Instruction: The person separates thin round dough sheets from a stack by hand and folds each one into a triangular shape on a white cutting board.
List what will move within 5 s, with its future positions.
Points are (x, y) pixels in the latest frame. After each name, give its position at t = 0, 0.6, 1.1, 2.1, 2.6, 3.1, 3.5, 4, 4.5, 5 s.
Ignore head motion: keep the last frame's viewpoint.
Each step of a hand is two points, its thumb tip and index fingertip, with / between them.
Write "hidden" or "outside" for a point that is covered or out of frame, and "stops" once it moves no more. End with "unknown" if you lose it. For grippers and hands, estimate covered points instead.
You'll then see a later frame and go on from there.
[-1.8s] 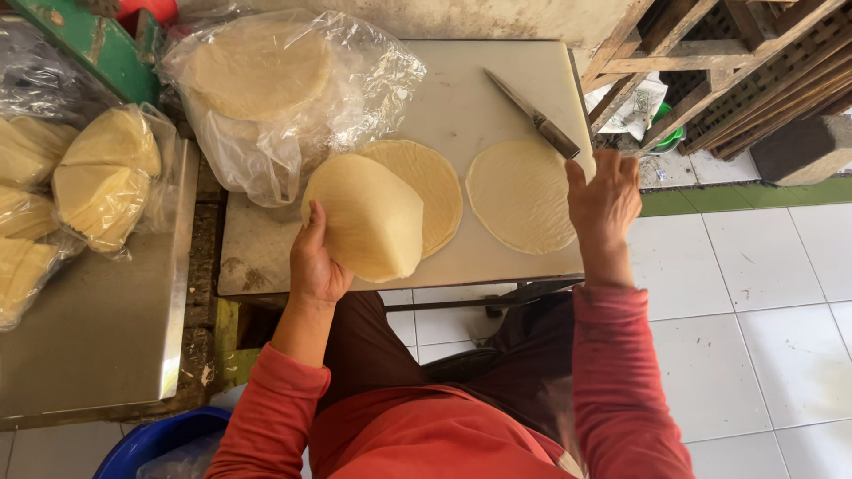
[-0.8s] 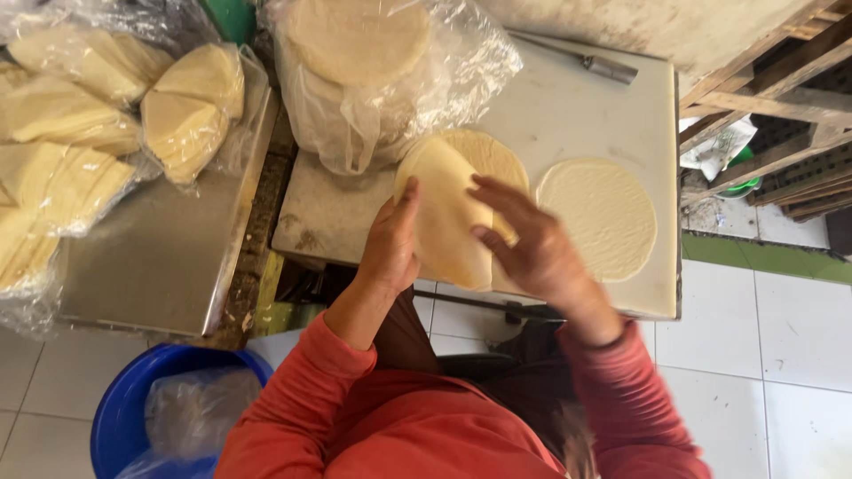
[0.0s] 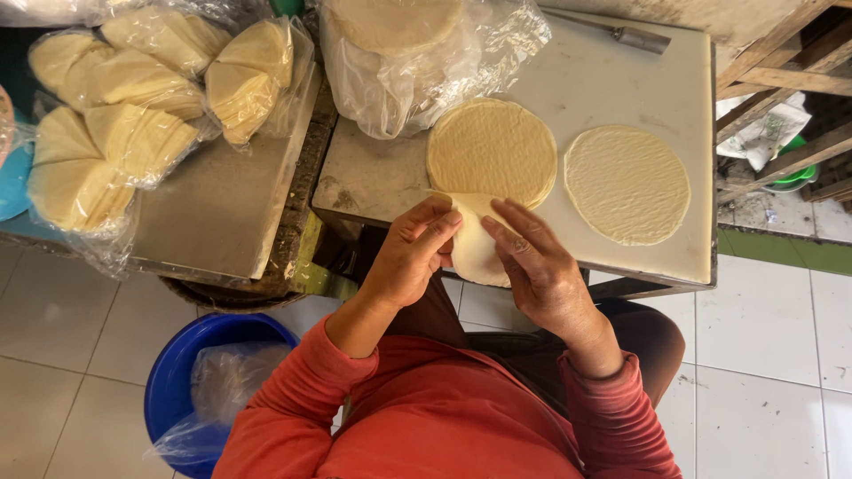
thin bunch of round dough sheets: (477, 239) (509, 237) (521, 250) (509, 255) (508, 246) (495, 266) (462, 240) (422, 260) (414, 272) (413, 272)
round dough sheet: hidden hidden hidden hidden hidden hidden (557, 241) (600, 188) (627, 179) (629, 183)
left hand: (452, 217)/(463, 218) (507, 261)/(510, 262) (524, 268)/(523, 268) (502, 251)/(506, 239) (511, 263)/(509, 249) (492, 250)/(499, 234) (414, 225)/(435, 221) (372, 250)/(392, 247) (384, 256)/(394, 271) (384, 255)/(397, 265)
right hand: (499, 249)/(486, 219) (516, 275)/(527, 254) (555, 270)/(543, 261) (542, 261)/(543, 258) (521, 255)/(519, 241) (513, 249)/(517, 253) (594, 204)/(591, 215) (596, 147)/(596, 143) (661, 143)/(663, 141) (675, 165)/(677, 165)

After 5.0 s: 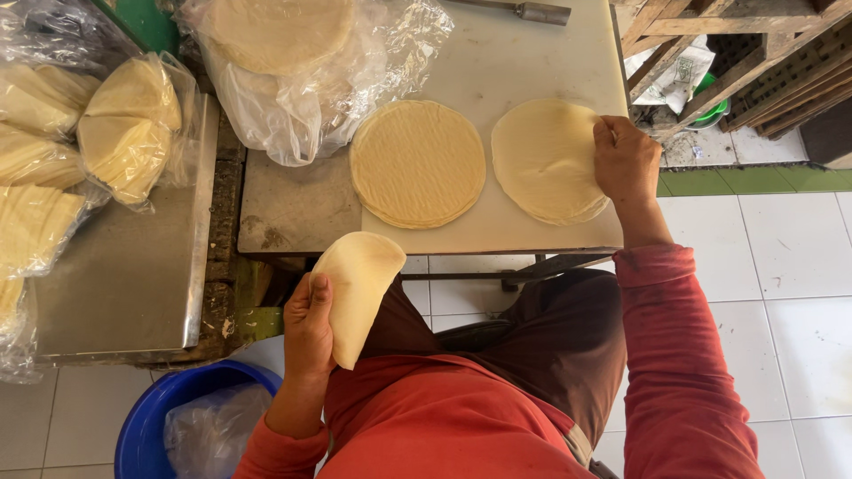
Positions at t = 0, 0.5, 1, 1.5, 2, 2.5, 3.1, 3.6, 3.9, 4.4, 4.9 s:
thin bunch of round dough sheets: (357, 290) (354, 289) (350, 274) (390, 202) (423, 229) (423, 223) (411, 226) (422, 239) (415, 235) (383, 238) (376, 224)
round dough sheet: hidden hidden hidden hidden hidden hidden hidden hidden hidden (492, 229) (621, 100)
left hand: (321, 280)/(339, 286) (324, 279)/(340, 290) (311, 264)/(332, 265) (372, 188)/(391, 202) (418, 229)/(430, 218) (421, 238)/(418, 205) (401, 250)/(398, 224) (410, 238)/(417, 231) (394, 238)/(412, 227) (325, 221)/(351, 221) (325, 205)/(336, 218)
right hand: (599, 125)/(601, 123) (595, 131)/(602, 129) (627, 141)/(645, 126) (486, 226)/(490, 196) (444, 251)/(437, 226) (454, 240)/(438, 228) (432, 239)/(426, 235) (438, 232)/(437, 231) (447, 229)/(448, 214) (532, 180)/(532, 181) (642, 74)/(647, 103)

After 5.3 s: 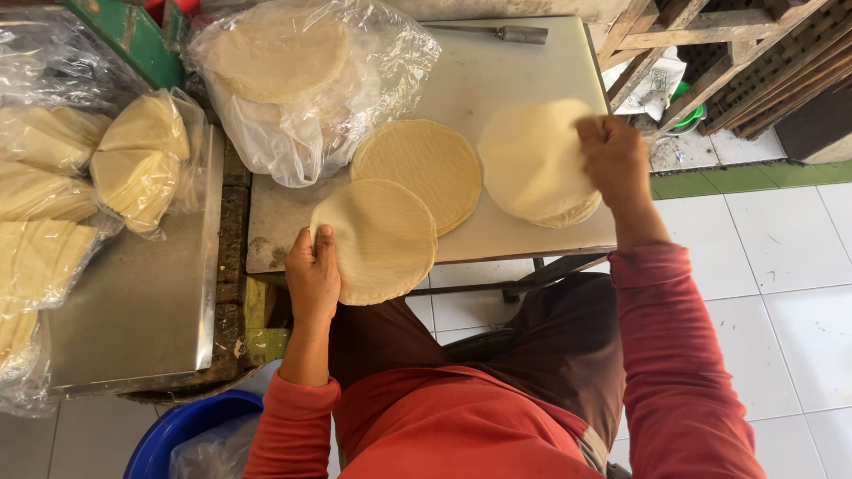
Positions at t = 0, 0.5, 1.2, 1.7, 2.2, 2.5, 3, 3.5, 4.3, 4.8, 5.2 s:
thin bunch of round dough sheets: (374, 241) (371, 243) (393, 214) (410, 225) (407, 237) (428, 249) (407, 237) (417, 243) (429, 280) (422, 272) (425, 281)
round dough sheet: hidden hidden hidden hidden hidden hidden hidden hidden hidden (466, 269) (438, 272)
left hand: (328, 226)/(337, 239) (325, 228)/(335, 244) (373, 210)/(386, 231) (402, 234)/(408, 225) (417, 254)/(422, 249) (426, 263)/(429, 257) (418, 261)/(415, 251) (429, 267)/(422, 258) (414, 250)/(416, 254) (409, 252)/(411, 251) (418, 235)/(428, 239)
right hand: (581, 119)/(582, 129) (578, 148)/(597, 140) (417, 293)/(413, 240) (433, 263)/(428, 237) (427, 271)/(431, 253) (448, 256)/(445, 257) (434, 269)/(442, 265) (431, 282)/(439, 253) (464, 252)/(454, 253) (476, 231)/(466, 235) (433, 250)/(434, 247)

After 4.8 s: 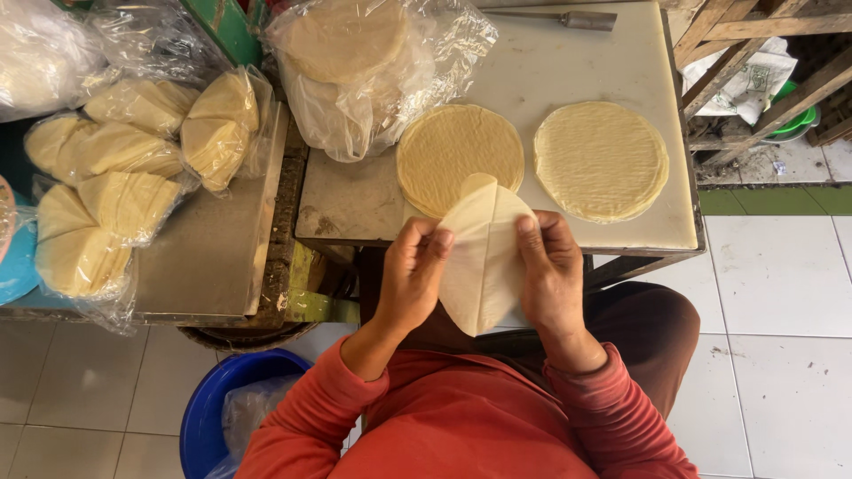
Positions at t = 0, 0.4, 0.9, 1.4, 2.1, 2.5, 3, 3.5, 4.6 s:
thin bunch of round dough sheets: (465, 255) (466, 264) (431, 236) (397, 294) (393, 299) (388, 293) (436, 279) (543, 281) (615, 158)
round dough sheet: (507, 255) (480, 256) (536, 227) (577, 148) (598, 164) (601, 167) (607, 161) (607, 161) hidden
left hand: (454, 234)/(456, 234) (464, 218)/(474, 225) (380, 213)/(389, 213) (382, 266)/(391, 269) (375, 270)/(385, 272) (374, 266)/(384, 269) (442, 260)/(441, 248) (493, 247)/(502, 232) (569, 132)/(561, 111)
right hand: (522, 221)/(512, 225) (478, 236)/(479, 233) (591, 178)/(586, 189) (599, 94)/(598, 99) (645, 129)/(649, 129) (649, 138)/(654, 142) (550, 244)/(508, 233) (571, 259)/(539, 251) (669, 139)/(680, 123)

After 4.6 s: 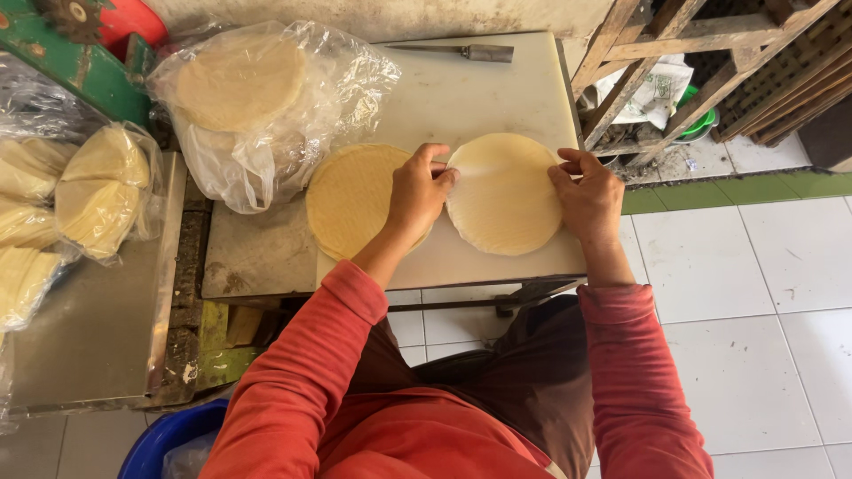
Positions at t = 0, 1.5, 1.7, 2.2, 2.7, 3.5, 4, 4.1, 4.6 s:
thin bunch of round dough sheets: (503, 193) (515, 187) (513, 184) (526, 173) (537, 176) (474, 194) stops
stack of round dough sheets: (363, 201) (363, 201) (363, 201) (363, 201) (363, 201) (363, 201) (363, 201) (377, 190) (382, 195)
left hand: (455, 170)/(446, 148) (497, 207)/(497, 175) (499, 215)/(501, 181) (487, 224)/(500, 187) (516, 227)/(523, 185) (459, 208)/(446, 163) (326, 202)/(311, 177) (324, 202)/(308, 177) (318, 201)/(317, 178)
right hand: (554, 168)/(563, 150) (553, 182)/(585, 136) (544, 178)/(565, 140) (481, 207)/(477, 175) (606, 174)/(616, 160) (537, 230)/(574, 191) (379, 247)/(376, 228) (358, 248)/(354, 226) (317, 242)/(324, 206)

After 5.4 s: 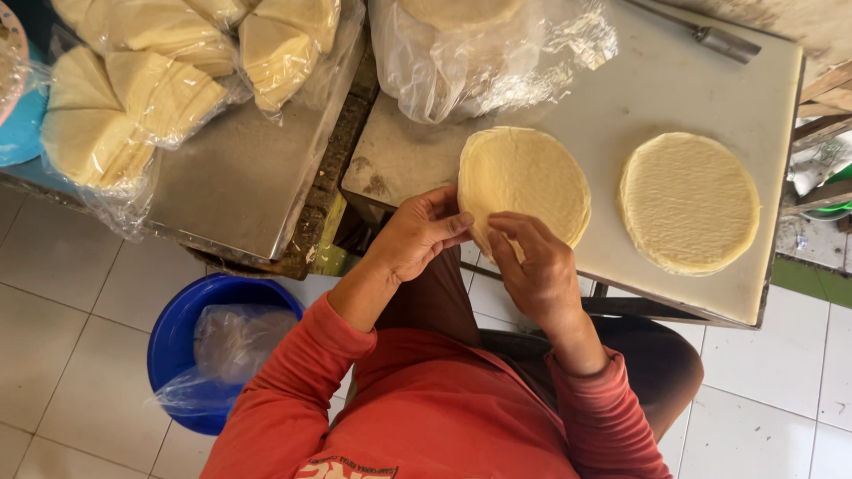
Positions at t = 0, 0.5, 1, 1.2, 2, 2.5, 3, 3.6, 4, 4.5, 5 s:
stack of round dough sheets: (524, 190) (529, 200) (528, 200) (528, 201) (501, 195) (513, 198) (505, 202) stops
round dough sheet: hidden hidden hidden hidden (558, 173) (684, 177) (735, 144) (696, 208) (697, 206) (680, 210) (688, 207)
left hand: (467, 213)/(478, 194) (480, 240)/(485, 199) (478, 217)/(481, 195) (480, 207)/(482, 196) (456, 185)/(462, 178) (455, 182)/(460, 173) (457, 180)/(460, 171) (458, 180)/(461, 169) (456, 179)/(459, 169) (459, 180)/(456, 165) (454, 194)/(449, 176)
right hand: (491, 234)/(492, 221) (485, 247)/(489, 232) (502, 214)/(509, 205) (490, 214)/(500, 202) (589, 138)/(590, 153) (768, 109)/(760, 125) (705, 167)/(715, 171) (634, 210)/(645, 201) (624, 241)/(642, 226) (742, 229)/(753, 231) (704, 218)/(709, 220)

